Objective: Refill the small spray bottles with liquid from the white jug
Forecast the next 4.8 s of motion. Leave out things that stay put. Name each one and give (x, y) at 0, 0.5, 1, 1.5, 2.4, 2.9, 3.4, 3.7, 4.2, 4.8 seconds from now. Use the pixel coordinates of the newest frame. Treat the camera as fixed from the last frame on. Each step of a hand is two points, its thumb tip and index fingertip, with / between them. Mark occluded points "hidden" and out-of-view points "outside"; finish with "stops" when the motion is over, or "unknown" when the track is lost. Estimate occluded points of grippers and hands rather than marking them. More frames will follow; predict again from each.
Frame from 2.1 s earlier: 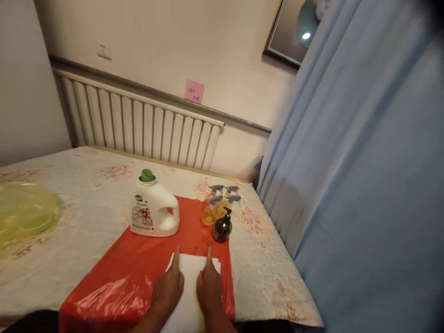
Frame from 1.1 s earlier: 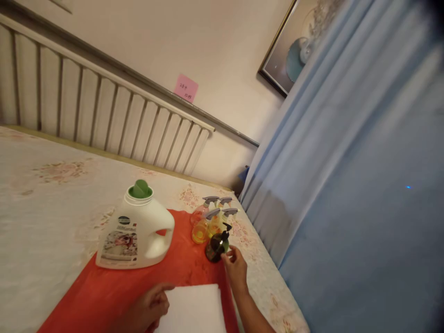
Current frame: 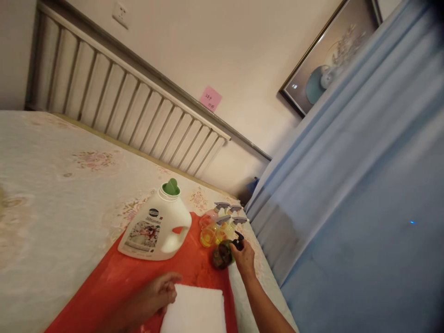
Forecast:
dark green bottle: (223, 254) (195, 267) (175, 271) (168, 271) (164, 273) (165, 274) (164, 274) (164, 274) (164, 273) (158, 269)
black pump head with tube: (238, 241) (218, 240) (201, 241) (195, 247) (191, 252) (191, 251) (190, 250) (188, 251) (205, 237) (241, 226)
left hand: (179, 292)/(182, 281) (170, 263)/(175, 254) (159, 261)/(175, 252) (153, 258)/(169, 257) (163, 263)/(167, 260) (161, 262)/(168, 260) (159, 260)/(168, 258) (161, 260)/(168, 259) (162, 258)/(170, 261) (153, 257)/(160, 255)
right hand: (232, 243)/(234, 241) (211, 248)/(210, 243) (192, 255)/(193, 245) (184, 259)/(185, 253) (183, 268)/(185, 244) (182, 267)/(186, 238) (181, 265)/(186, 237) (178, 267)/(184, 237) (199, 244)/(205, 227) (241, 227)/(242, 222)

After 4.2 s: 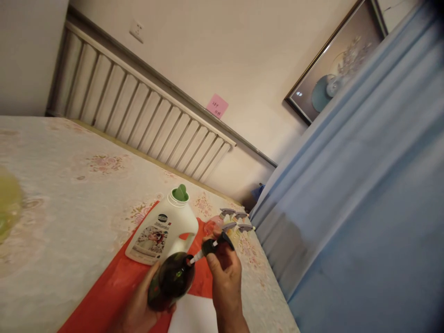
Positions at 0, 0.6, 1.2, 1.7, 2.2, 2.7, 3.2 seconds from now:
dark green bottle: (171, 280) (165, 276) (152, 275) (158, 273) (161, 273) (171, 274) (191, 251)
black pump head with tube: (214, 244) (250, 235) (193, 273) (187, 288) (188, 291) (191, 296) (191, 296)
left hand: (170, 264)/(177, 268) (161, 263)/(168, 261) (146, 261)/(158, 257) (149, 259)/(164, 259) (152, 260)/(166, 251) (155, 260)/(172, 257) (164, 266)/(180, 262)
right hand: (209, 251)/(214, 235) (250, 236)/(251, 230) (200, 275)/(190, 271) (195, 285)/(188, 268) (150, 300)/(171, 252) (154, 305)/(182, 252) (183, 272)/(200, 232)

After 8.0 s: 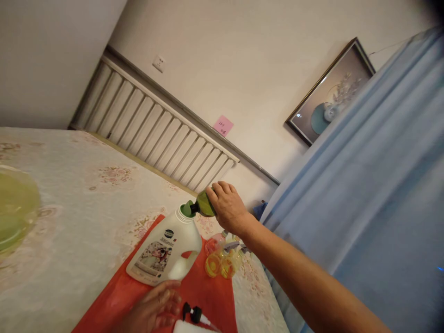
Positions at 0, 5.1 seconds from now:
yellow spray bottle: (213, 265) (209, 310)
grey trigger spray head: (231, 246) (216, 272)
right hand: (217, 207)/(207, 191) (195, 327)/(205, 292)

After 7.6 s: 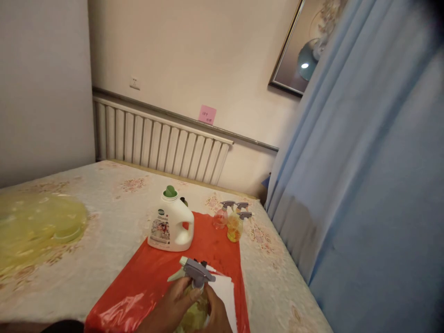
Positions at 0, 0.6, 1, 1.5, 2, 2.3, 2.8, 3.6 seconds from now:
yellow spray bottle: (194, 315) (192, 315) (188, 321) stops
grey trigger spray head: (196, 272) (197, 273) (196, 276) (192, 282) (192, 285) (192, 286) (187, 290) (184, 263)
right hand: outside/(194, 281) outside/(191, 284) outside/(193, 288) outside/(194, 288) outside/(195, 289) outside/(188, 289) unknown

